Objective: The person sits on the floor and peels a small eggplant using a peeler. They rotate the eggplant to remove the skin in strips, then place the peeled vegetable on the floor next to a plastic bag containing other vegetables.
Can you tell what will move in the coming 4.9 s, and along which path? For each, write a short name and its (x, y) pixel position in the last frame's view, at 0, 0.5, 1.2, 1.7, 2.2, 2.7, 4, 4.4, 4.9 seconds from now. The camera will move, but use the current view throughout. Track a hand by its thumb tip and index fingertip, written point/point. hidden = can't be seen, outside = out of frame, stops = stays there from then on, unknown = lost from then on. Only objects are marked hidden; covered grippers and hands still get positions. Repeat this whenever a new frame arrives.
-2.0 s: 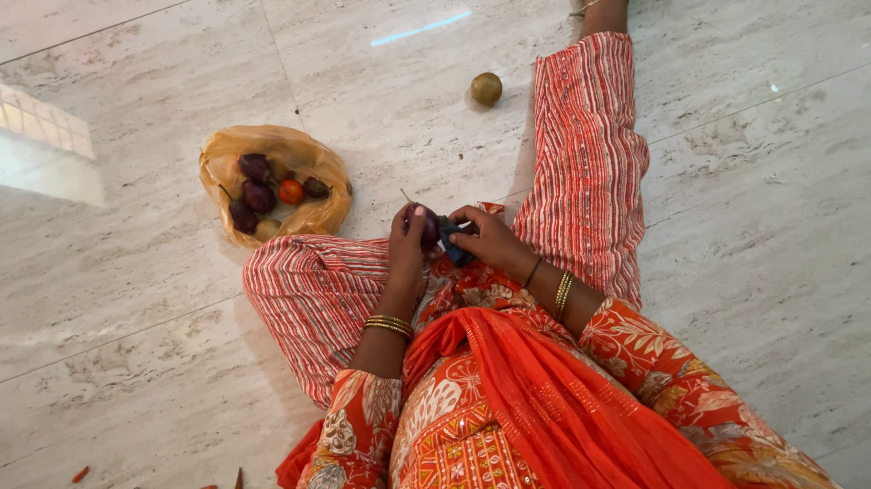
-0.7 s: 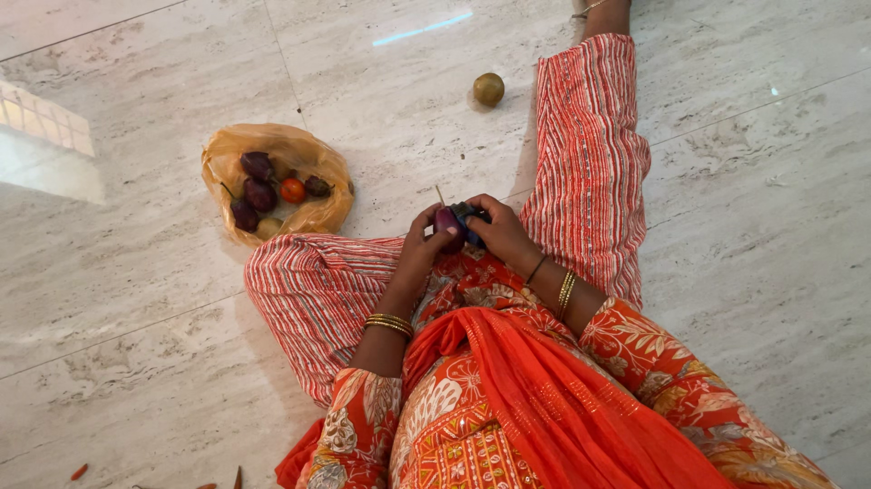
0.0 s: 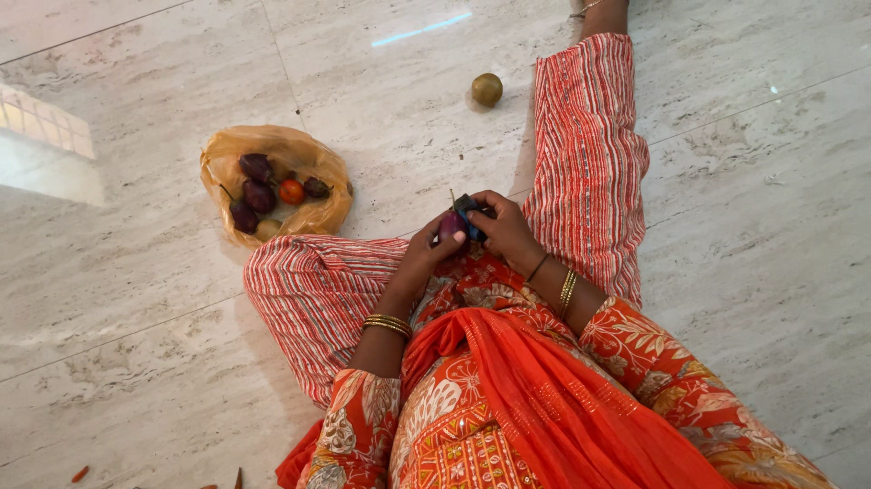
small purple eggplant with long stem: (452, 227) (427, 217) (423, 216) (448, 223) (448, 222) (427, 219) (459, 225) (429, 217) (460, 228)
dark blue peeler: (470, 216) (449, 249) (452, 240) (473, 218) (474, 219) (460, 237) (483, 216) (459, 240) (481, 212)
left hand: (458, 233)/(455, 213) (429, 212)/(424, 203) (422, 210)/(426, 207) (449, 223)/(446, 212) (452, 224)/(449, 214) (434, 215)/(429, 207) (467, 231)/(454, 215) (439, 217)/(427, 208) (469, 236)/(455, 211)
right hand: (468, 214)/(464, 204) (446, 248)/(441, 236) (448, 242)/(445, 230) (466, 216)/(464, 207) (467, 218)/(466, 208) (455, 238)/(451, 227) (474, 213)/(473, 204) (454, 238)/(452, 229) (475, 209)/(475, 202)

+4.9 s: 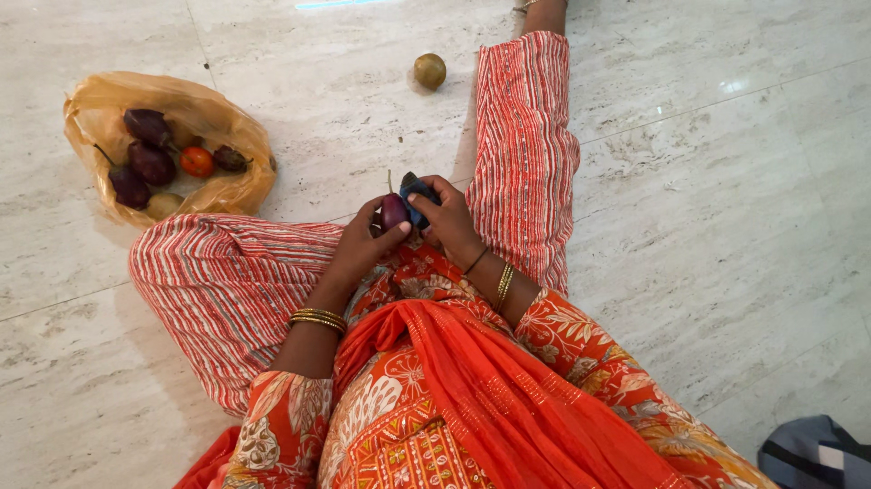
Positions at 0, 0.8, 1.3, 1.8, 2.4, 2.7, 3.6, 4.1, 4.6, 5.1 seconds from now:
small purple eggplant with long stem: (393, 215) (392, 218) (361, 207) (381, 210) (390, 201) (386, 201) (391, 200) (391, 193) (368, 184) (381, 186)
dark blue peeler: (416, 200) (413, 207) (394, 216) (405, 206) (410, 195) (402, 195) (409, 194) (413, 192) (386, 193) (394, 183)
left hand: (404, 224)/(388, 197) (400, 222)/(390, 203) (363, 197)/(362, 193) (392, 210)/(381, 195) (400, 206)/(392, 185) (398, 205)/(383, 181) (390, 203)/(380, 182) (385, 192)/(378, 181) (368, 184)/(367, 172) (384, 190)/(384, 180)
right hand: (410, 196)/(410, 189) (409, 202)/(403, 194) (394, 219)/(389, 200) (403, 202)/(395, 196) (409, 191)/(399, 180) (402, 197)/(392, 182) (407, 193)/(397, 183) (412, 189)/(399, 186) (385, 221)/(383, 170) (390, 201)/(388, 163)

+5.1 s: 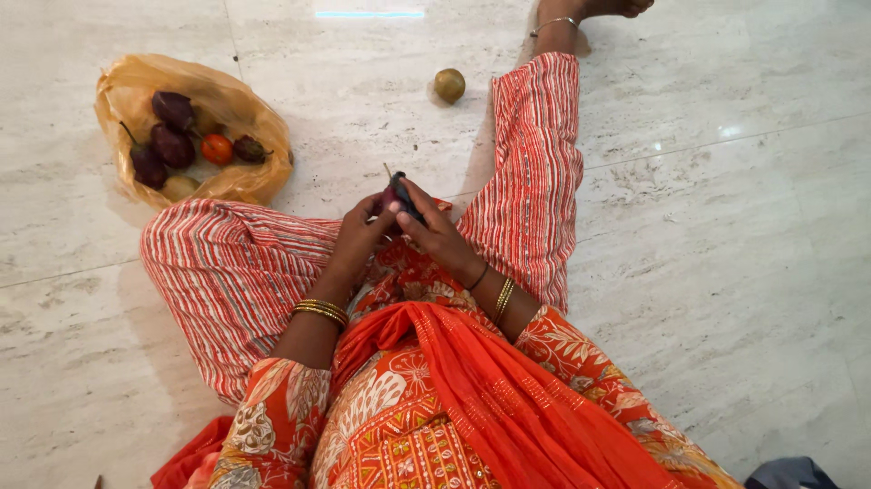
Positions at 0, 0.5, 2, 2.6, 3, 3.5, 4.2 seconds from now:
small purple eggplant with long stem: (391, 201) (368, 198) (405, 197) (389, 190) (370, 191) (351, 192) (353, 202)
dark blue peeler: (406, 198) (393, 206) (407, 215) (388, 225) (384, 206) (372, 208) (380, 201)
left hand: (394, 205)/(393, 197) (372, 191)/(373, 184) (394, 196)/(410, 191) (378, 203)/(399, 185) (365, 208)/(384, 182) (341, 200)/(353, 184) (339, 206)/(344, 187)
right hand: (401, 215)/(400, 180) (391, 230)/(390, 187) (388, 230)/(402, 177) (373, 263)/(402, 184) (374, 236)/(385, 174) (369, 227)/(363, 175) (382, 210)/(377, 178)

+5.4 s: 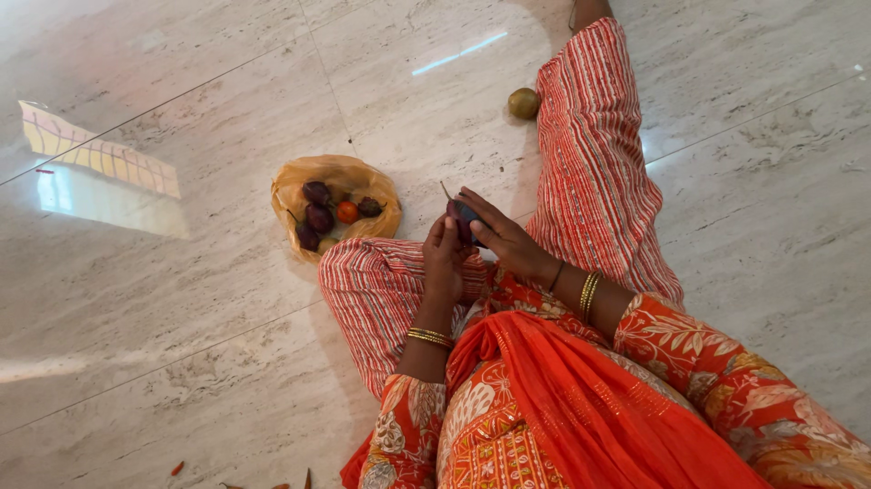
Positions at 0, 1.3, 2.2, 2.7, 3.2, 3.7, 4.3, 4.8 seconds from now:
small purple eggplant with long stem: (457, 221) (477, 226) (476, 225) (461, 220) (466, 222) (477, 221) (474, 218) (485, 221)
dark blue peeler: (468, 219) (490, 213) (482, 213) (470, 216) (477, 218) (484, 211) (483, 213) (496, 210)
left hand: (446, 220)/(460, 213) (480, 231)/(474, 217) (472, 221)/(468, 210) (458, 219)/(453, 212) (461, 221)/(456, 209) (466, 220)/(471, 206) (469, 219)/(470, 205) (477, 220)/(481, 207)
right hand: (473, 225)/(459, 197) (490, 217)/(482, 200) (487, 214)/(477, 199) (481, 225)/(469, 207) (488, 225)/(471, 206) (493, 215)/(480, 198) (493, 220)/(480, 206) (504, 214)/(495, 194)

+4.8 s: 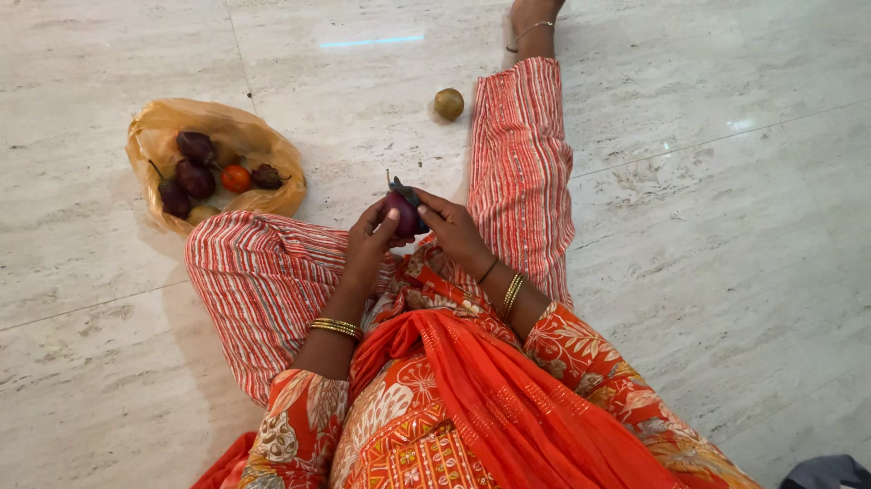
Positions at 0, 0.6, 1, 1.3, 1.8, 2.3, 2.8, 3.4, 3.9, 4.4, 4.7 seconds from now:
left hand: (393, 211)/(393, 198) (396, 211)/(391, 197) (395, 203)/(388, 193) (410, 212)/(403, 197) (398, 205)/(388, 187) (400, 202)/(389, 185) (413, 215)/(398, 194) (413, 208)/(400, 188) (405, 199)/(388, 181) (417, 205)/(398, 182) (413, 207)/(407, 190)

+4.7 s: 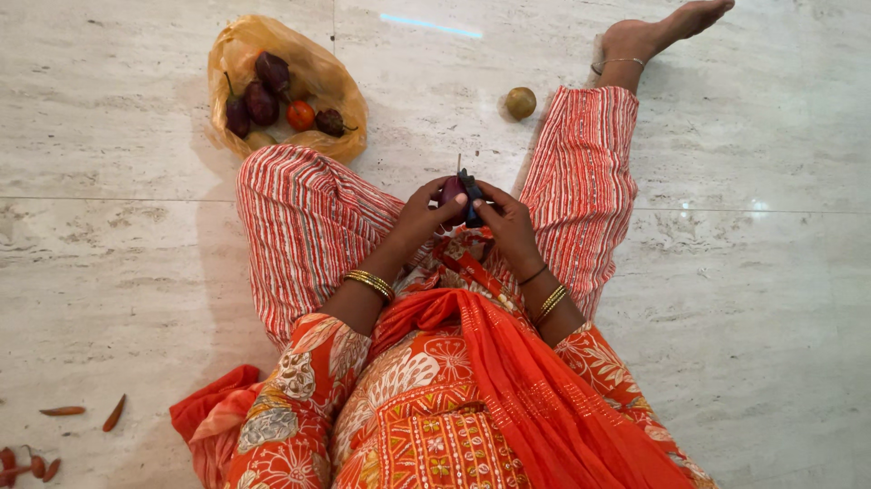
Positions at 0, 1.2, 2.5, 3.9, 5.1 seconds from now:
small purple eggplant with long stem: (455, 198) (452, 191) (426, 173) (408, 189) (411, 187)
dark blue peeler: (472, 198) (470, 193) (448, 193) (431, 200) (437, 196)
left hand: (462, 197)/(454, 181) (451, 194)/(448, 173) (428, 179)/(418, 155) (417, 190)/(411, 177) (416, 189)/(405, 172)
right hand: (476, 203)/(473, 182) (474, 199)/(472, 178) (453, 203)/(451, 181) (438, 209)/(432, 186) (439, 203)/(434, 185)

